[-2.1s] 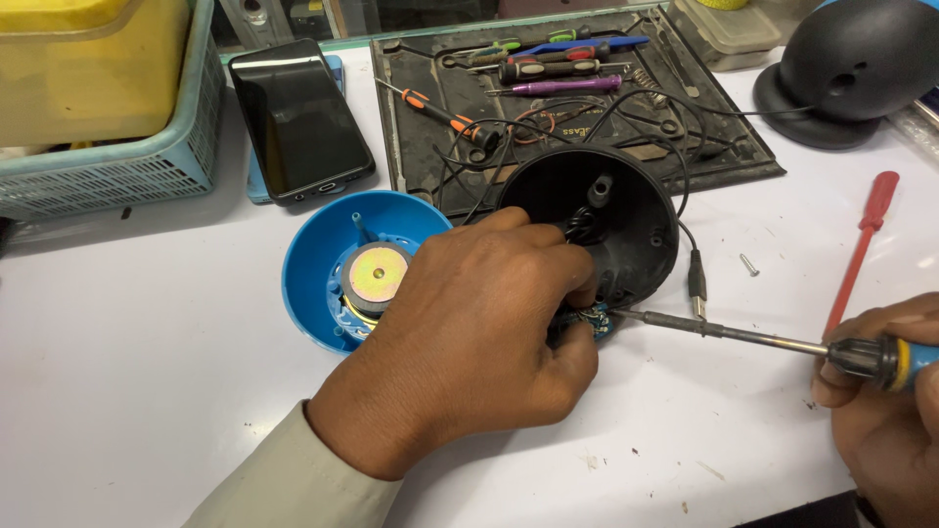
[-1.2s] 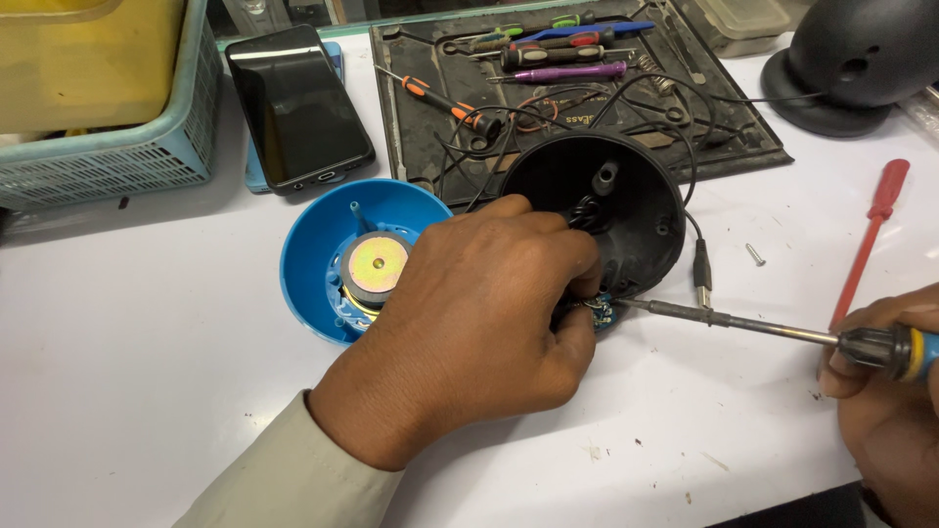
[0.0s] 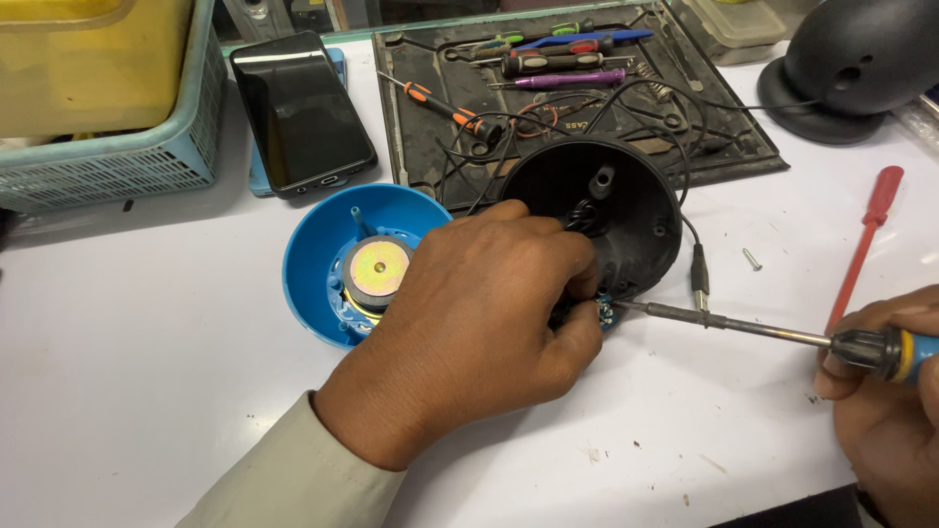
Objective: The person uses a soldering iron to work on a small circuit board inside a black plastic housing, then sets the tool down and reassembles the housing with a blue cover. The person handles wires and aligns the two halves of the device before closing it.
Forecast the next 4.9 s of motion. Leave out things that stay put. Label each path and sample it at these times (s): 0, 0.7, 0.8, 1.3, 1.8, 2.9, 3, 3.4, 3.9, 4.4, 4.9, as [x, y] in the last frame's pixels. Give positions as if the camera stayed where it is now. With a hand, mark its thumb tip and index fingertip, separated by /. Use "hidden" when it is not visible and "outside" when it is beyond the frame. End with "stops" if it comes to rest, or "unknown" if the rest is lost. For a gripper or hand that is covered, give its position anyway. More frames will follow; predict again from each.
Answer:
soldering iron with blue and yellow handle: [839, 345] [841, 343] [841, 345] [845, 346] [844, 349] [849, 348] [808, 349] [763, 409] [702, 435] [768, 423] [777, 419]
small circuit board: [603, 312] [605, 308] [605, 311] hidden hidden [567, 296] [568, 295] [567, 289] [596, 290] stops
left hand: [575, 317]/[562, 317] [581, 315]/[566, 311] [579, 314]/[561, 315] [591, 312]/[564, 310] [600, 313]/[571, 305] [497, 286]/[513, 255] [492, 293]/[511, 263] [514, 314]/[555, 265] [554, 325]/[565, 295] [550, 320]/[579, 283] [556, 325]/[563, 302]
right hand: [927, 348]/[886, 328] [931, 350]/[888, 326] [933, 348]/[890, 327] [931, 345]/[871, 340] [901, 336]/[849, 353] [853, 353]/[844, 366] [841, 355]/[841, 372] [822, 376]/[842, 385] [833, 388]/[851, 393] [840, 393]/[859, 396] [844, 384]/[860, 387]

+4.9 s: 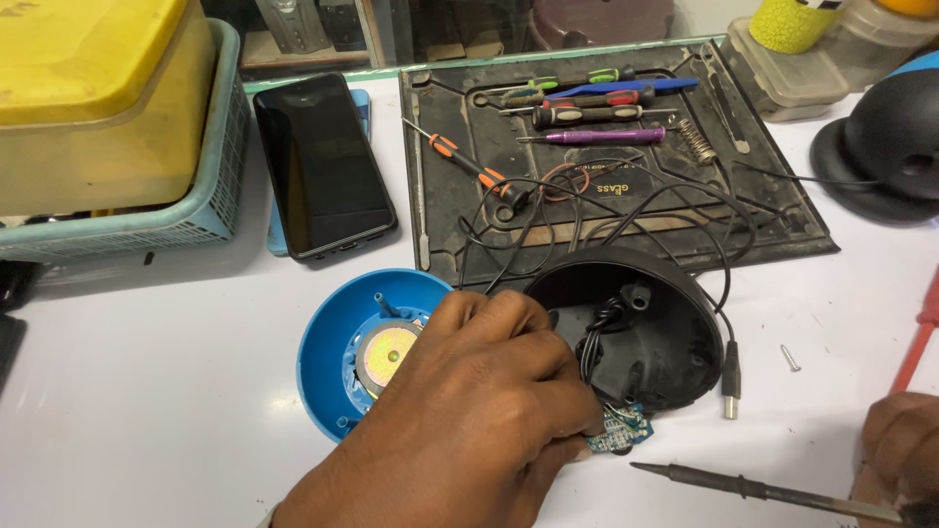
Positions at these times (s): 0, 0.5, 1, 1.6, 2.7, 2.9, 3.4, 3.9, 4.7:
soldering iron with blue and yellow handle: [800, 499] [835, 491] [835, 494] [844, 495] [843, 495] [844, 496] [844, 494] [842, 496] [849, 501]
left hand: [576, 462]/[585, 437] [570, 461]/[591, 429] [573, 467]/[593, 423] [581, 470]/[596, 426] [578, 468]/[594, 432] [578, 468]/[594, 427] [582, 468]/[598, 428] [578, 466]/[598, 426] [556, 457]/[607, 411]
right hand: [878, 474]/[895, 477] [869, 485]/[885, 475] [874, 479]/[881, 480] [899, 446]/[881, 483] [890, 453]/[874, 484] [869, 464]/[868, 476] [877, 463]/[876, 483] [874, 449]/[877, 487] [821, 489]/[892, 460]

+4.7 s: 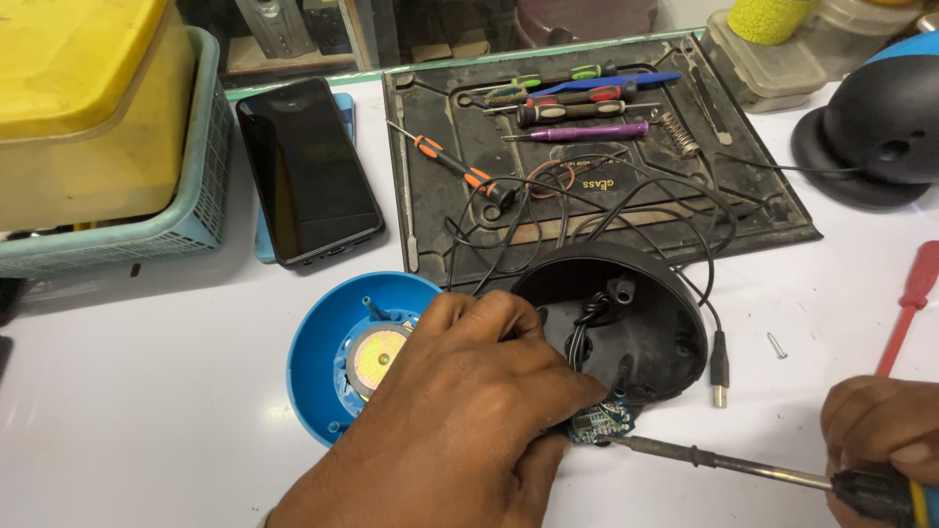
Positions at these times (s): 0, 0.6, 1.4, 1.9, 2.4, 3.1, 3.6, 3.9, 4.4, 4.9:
soldering iron with blue and yellow handle: [839, 484] [838, 485] [834, 469] [829, 470] [828, 470] [827, 468] [823, 467] [825, 467] [811, 462] [803, 465]
left hand: [547, 453]/[596, 405] [561, 422]/[587, 394] [561, 439]/[585, 415] [556, 441]/[583, 422] [558, 429]/[587, 418] [540, 430]/[577, 428] [534, 426]/[582, 420] [528, 419]/[579, 414] [531, 422]/[572, 420] [527, 426]/[569, 416]
right hand: [812, 473]/[879, 442] [821, 478]/[886, 443] [800, 458]/[880, 422] [794, 456]/[871, 419] [799, 452]/[871, 415] [797, 451]/[868, 421] [801, 448]/[868, 414] [797, 453]/[864, 420] [792, 454]/[857, 418] [840, 469]/[845, 422]

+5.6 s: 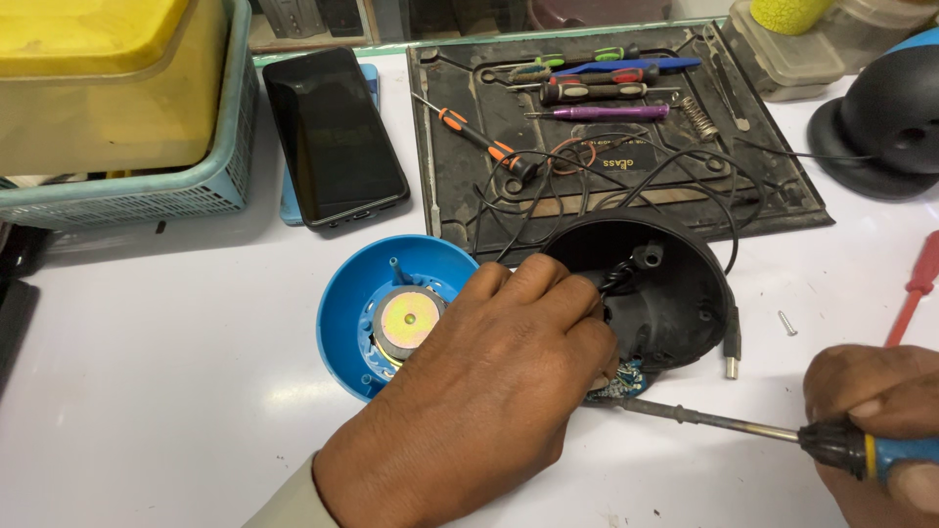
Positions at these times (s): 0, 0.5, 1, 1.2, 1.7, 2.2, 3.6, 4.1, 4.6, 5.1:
soldering iron with blue and yellow handle: [808, 439] [817, 443] [817, 443] [811, 442] [807, 439] [863, 435] [826, 396] [820, 401] [825, 414] [843, 424]
left hand: [557, 381]/[590, 377] [552, 383]/[589, 375] [549, 389]/[587, 374] [549, 382]/[587, 375] [549, 386]/[587, 375] [547, 386]/[586, 375] [541, 387]/[570, 365] [530, 369]/[564, 372] [574, 417]/[561, 394] [563, 389]/[579, 378]
right hand: [784, 433]/[852, 403] [798, 428]/[857, 407] [787, 425]/[863, 398] [781, 422]/[852, 410] [793, 434]/[852, 406] [823, 406]/[866, 410] [845, 400]/[898, 414] [861, 414]/[904, 420] [868, 428]/[897, 423] [864, 423]/[886, 420]

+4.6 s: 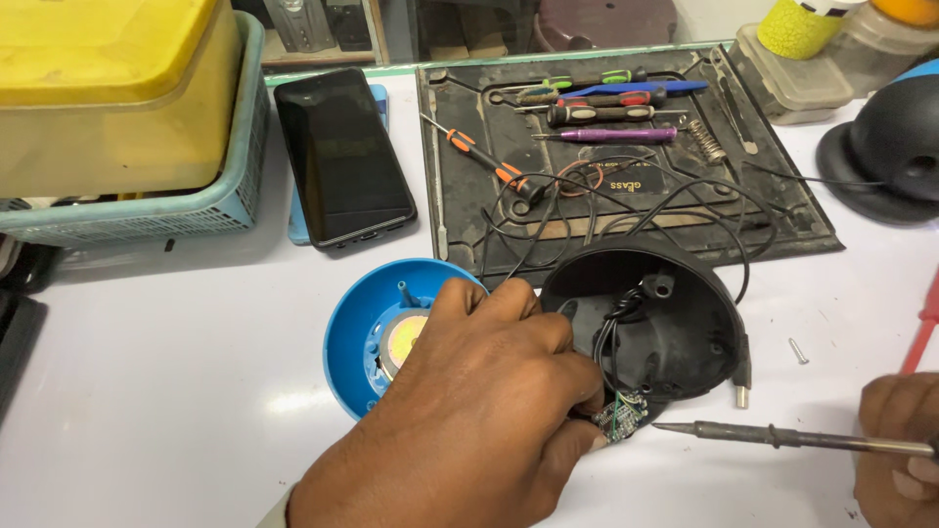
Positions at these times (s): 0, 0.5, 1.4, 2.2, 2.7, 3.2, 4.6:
soldering iron with blue and yellow handle: [836, 441] [855, 453] [859, 475] [830, 516] [824, 518] [809, 515] [809, 516]
left hand: [583, 450]/[570, 425] [571, 420]/[588, 410] [561, 431]/[551, 434] [552, 421]/[544, 424] stops
right hand: [881, 457]/[910, 453] [878, 452]/[900, 450] [850, 454]/[887, 463] [873, 487]/[857, 497] [860, 489]/[852, 497] [853, 505]/[841, 500] [864, 508]/[850, 500]

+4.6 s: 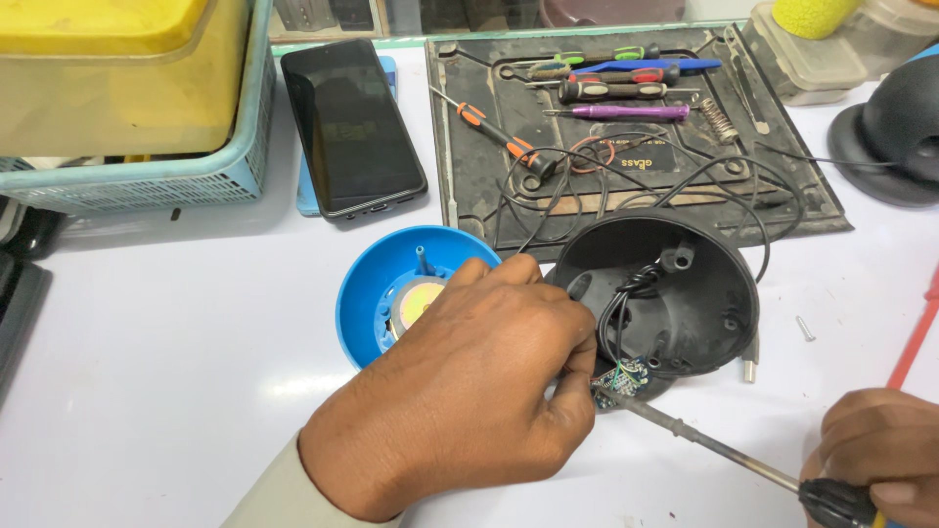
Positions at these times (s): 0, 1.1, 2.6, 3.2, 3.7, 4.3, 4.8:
soldering iron with blue and yellow handle: [808, 491] [847, 486] [866, 466] [917, 423] outside outside outside
thin red and black speaker wire: hidden hidden [581, 366] [611, 358] [594, 353] hidden hidden
left hand: [568, 389]/[554, 393] [568, 393]/[558, 394] [563, 389]/[565, 387] [596, 378]/[617, 315] [507, 396]/[481, 147] [656, 407]/[677, 129] outside
right hand: [863, 484]/[850, 477] [835, 437]/[837, 444] [845, 429]/[873, 440] outside outside outside outside

